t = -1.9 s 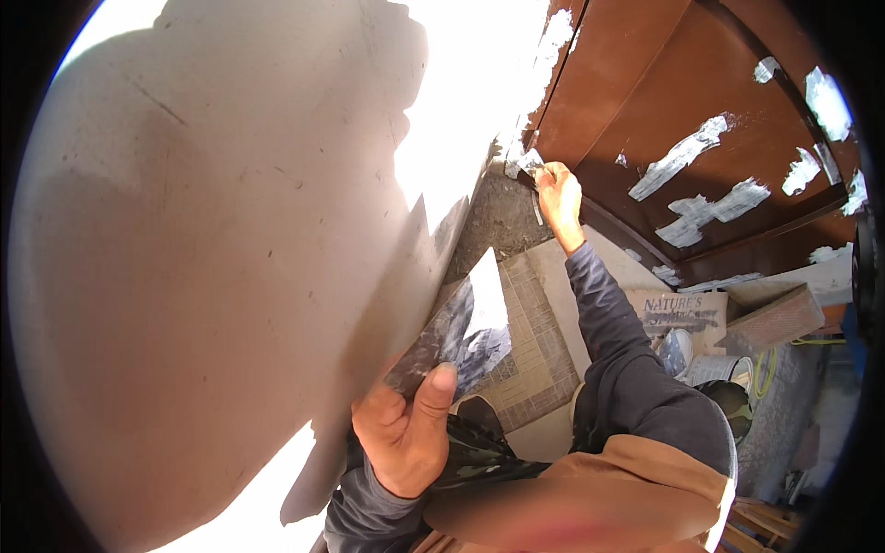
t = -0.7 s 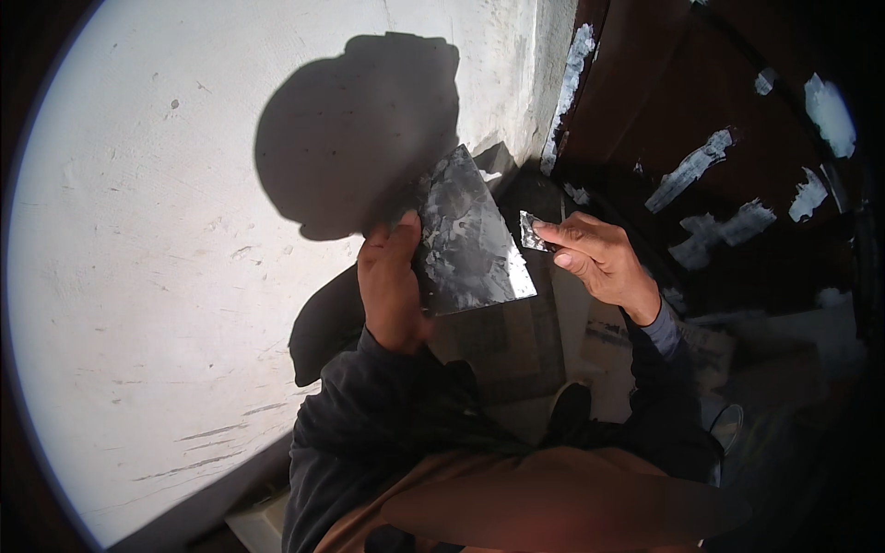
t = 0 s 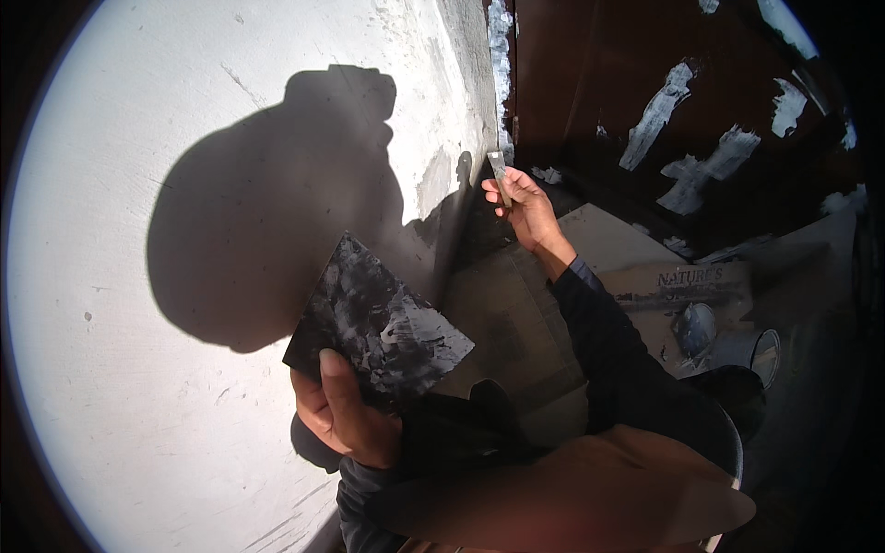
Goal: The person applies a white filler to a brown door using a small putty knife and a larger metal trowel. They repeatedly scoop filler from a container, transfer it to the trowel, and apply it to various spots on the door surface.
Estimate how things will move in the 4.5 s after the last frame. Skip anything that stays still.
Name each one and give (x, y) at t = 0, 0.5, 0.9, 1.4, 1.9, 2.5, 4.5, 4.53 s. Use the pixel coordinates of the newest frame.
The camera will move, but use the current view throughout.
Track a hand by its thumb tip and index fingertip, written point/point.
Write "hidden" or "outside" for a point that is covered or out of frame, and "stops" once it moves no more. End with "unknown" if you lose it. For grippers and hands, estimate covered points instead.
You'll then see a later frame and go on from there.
large metal filler plate: (376, 325) (380, 332) (383, 331) (387, 331) (383, 331) (391, 330) (400, 336) (401, 336)
small putty knife: (499, 171) (494, 121) (491, 117) (483, 110) (469, 91) (478, 117) (482, 133) (480, 133)
left hand: (318, 357)/(316, 313) (321, 345)/(325, 310) (328, 342)/(326, 310) (330, 343)/(339, 305) (330, 337)/(336, 303) (343, 333)/(348, 302) (352, 339)/(356, 304) (354, 339)/(357, 304)
right hand: (506, 178)/(495, 174) (482, 117)/(486, 121) (476, 115)/(479, 120) (467, 104)/(472, 110) (453, 83)/(462, 95) (466, 109)/(469, 116) (464, 130)/(482, 137) (463, 131)/(481, 138)

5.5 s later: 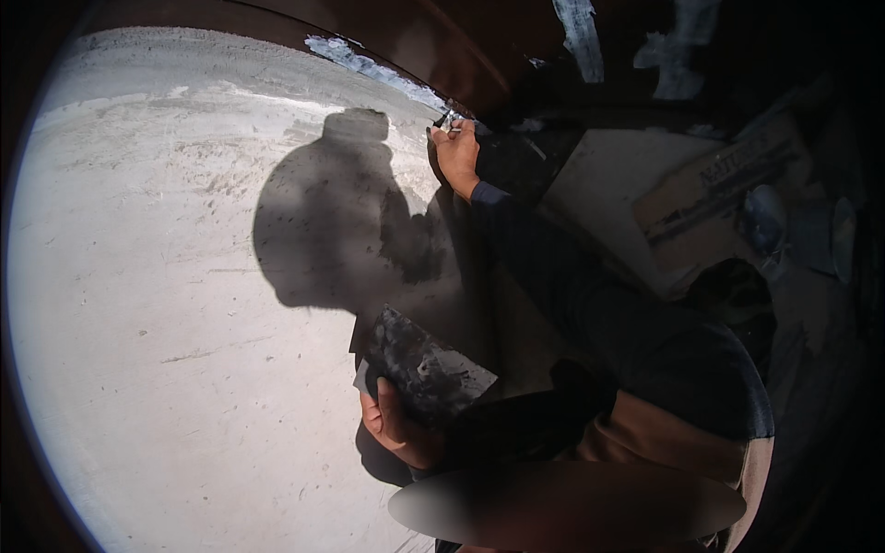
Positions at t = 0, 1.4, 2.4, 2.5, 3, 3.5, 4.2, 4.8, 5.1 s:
small putty knife: (449, 120) (461, 354) (444, 132) (454, 124) (449, 109) (460, 118) (457, 121) (470, 143) (478, 157)
left hand: (379, 385)/(381, 355) (409, 390)/(382, 368) (394, 407)/(390, 377) (394, 408)/(392, 377) (396, 402)/(394, 376) (401, 401)/(395, 375) (400, 399)/(395, 373) (399, 396)/(397, 371) (392, 385)/(394, 357)
right hand: (434, 133)/(452, 130) (499, 332)/(459, 349) (451, 135)/(443, 135) (460, 124)/(455, 124) (464, 111)/(462, 111) (469, 115)/(466, 114) (468, 124)/(463, 121) (479, 143)/(469, 144) (487, 169)/(471, 157)

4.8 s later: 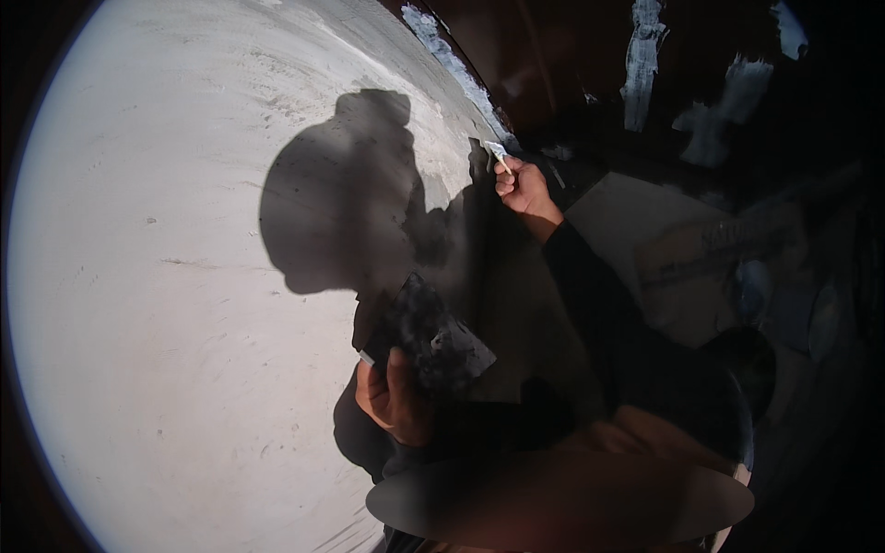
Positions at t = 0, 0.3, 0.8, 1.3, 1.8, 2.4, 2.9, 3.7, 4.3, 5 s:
large metal filler plate: (430, 341) (433, 336) (442, 344) (425, 382) (422, 381) (423, 381) (423, 357) (439, 336) (491, 317) (570, 256)
small putty knife: (499, 155) (506, 167) (496, 80) (491, 84) (500, 85) (484, 70) (493, 114) (453, 57) (551, 294) (680, 235)
left hand: (389, 353)/(392, 330) (385, 341)/(392, 316) (399, 347)/(406, 325) (387, 379)/(395, 353) (384, 379)/(394, 355) (385, 379)/(396, 353) (387, 364)/(385, 339) (398, 355)/(390, 323) (431, 323)/(444, 284) (520, 214)/(527, 210)
right hand: (507, 157)/(497, 155) (511, 179)/(500, 165) (506, 86)/(506, 76) (507, 89)/(511, 83) (509, 92)/(515, 90) (497, 82)/(501, 79) (502, 117)/(505, 113) (462, 68)/(472, 63) (527, 268)/(556, 274) (688, 236)/(674, 193)

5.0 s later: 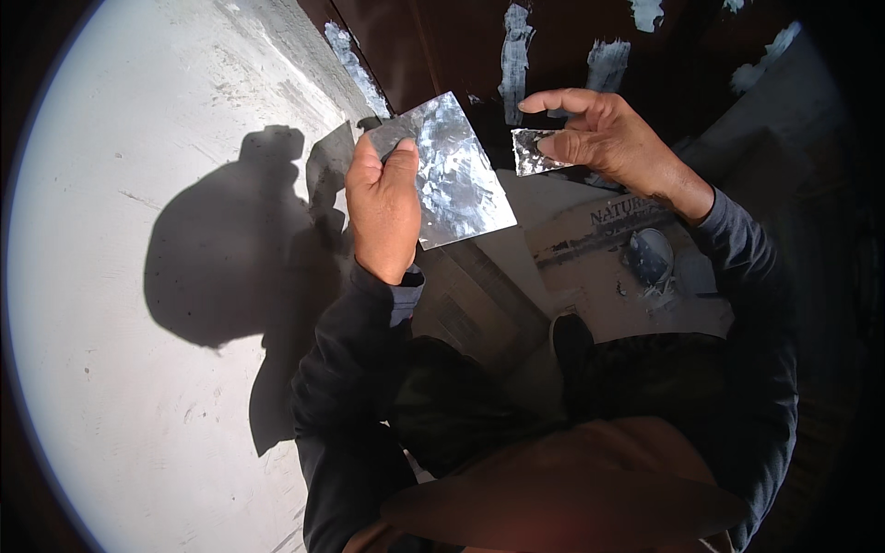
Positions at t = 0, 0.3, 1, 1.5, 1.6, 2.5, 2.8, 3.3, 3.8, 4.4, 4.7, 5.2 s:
large metal filler plate: (448, 173) (461, 174) (622, 185) (708, 197) (717, 199) (711, 230) (699, 228) (702, 239) (708, 234) (713, 248) (731, 255) (702, 238)
small putty knife: (539, 151) (568, 147) (653, 238) (757, 234) (754, 233) (745, 259) (728, 268) (733, 260) (725, 271) (744, 262) (739, 277) (737, 288)
left hand: (406, 143)/(411, 141) (434, 141)/(444, 132) (612, 147)/(616, 144) (706, 170)/(693, 159) (716, 180)/(703, 167) (711, 222)/(693, 211) (698, 217)/(673, 209) (701, 228)/(682, 213) (708, 225)/(691, 211) (711, 236)/(697, 216) (728, 246)/(714, 231) (699, 227)/(686, 205)
right hand: (542, 146)/(531, 124) (565, 164)/(565, 137) (684, 246)/(668, 229) (755, 262)/(764, 229) (748, 258)/(757, 231) (755, 272)/(733, 254) (742, 269)/(721, 258) (743, 272)/(722, 263) (729, 287)/(732, 267) (742, 271)/(739, 274) (743, 284)/(739, 296) (743, 297)/(736, 305)

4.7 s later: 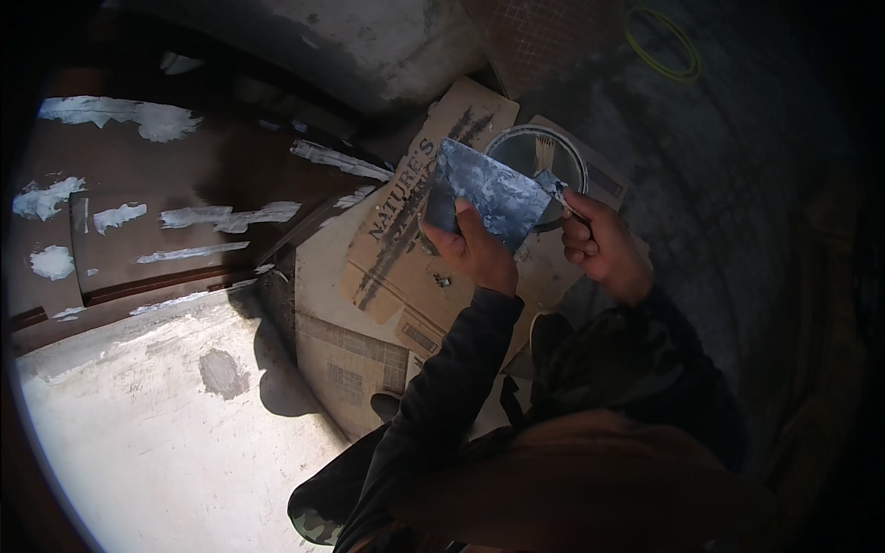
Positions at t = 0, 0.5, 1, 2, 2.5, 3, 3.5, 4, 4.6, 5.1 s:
large metal filler plate: (487, 196) (453, 197) (408, 213) (431, 252) (517, 205) (548, 182) (554, 175) (593, 52) (551, 141) (520, 154)
small putty knife: (553, 189) (560, 206) (525, 269) (505, 261) (569, 228) (606, 212) (615, 202) hidden hidden hidden
left hand: (456, 203)/(440, 191) (429, 197)/(399, 187) (387, 213)/(374, 198) (408, 268)/(413, 258) (490, 466)/(499, 414) outside (489, 430)/(492, 422) (482, 444)/(483, 412) (455, 471)/(455, 447) (448, 494)/(454, 478)
right hand: (570, 192)/(570, 214) (580, 209)/(575, 227) (539, 261)/(532, 260) (500, 280)/(495, 266) (556, 237)/(551, 239) (590, 219)/(584, 216) (600, 212)/(590, 206) (613, 73)/(604, 88) (556, 128)/(555, 166) (533, 149)/(528, 176)

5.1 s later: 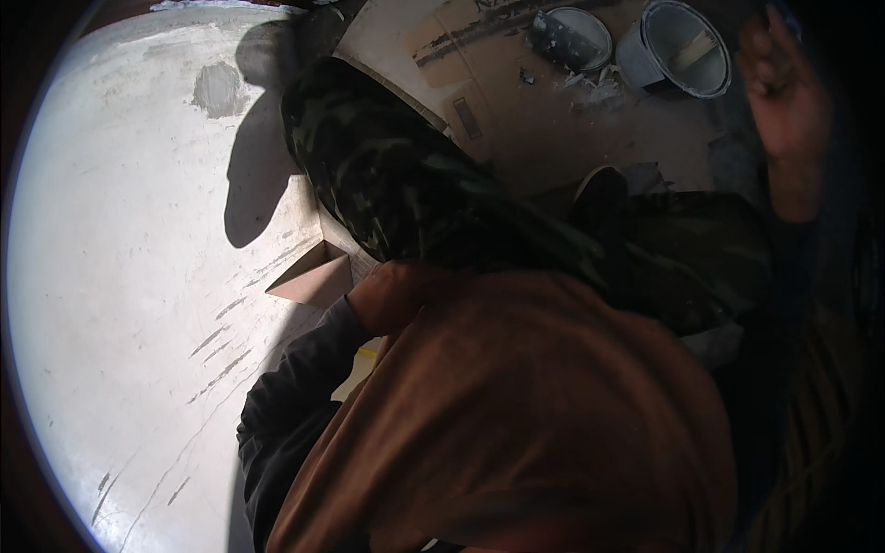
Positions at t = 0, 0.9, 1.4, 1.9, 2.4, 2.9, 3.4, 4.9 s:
left hand: (437, 292)/(451, 275) (305, 426)/(314, 426) (358, 549)/(357, 537) unknown

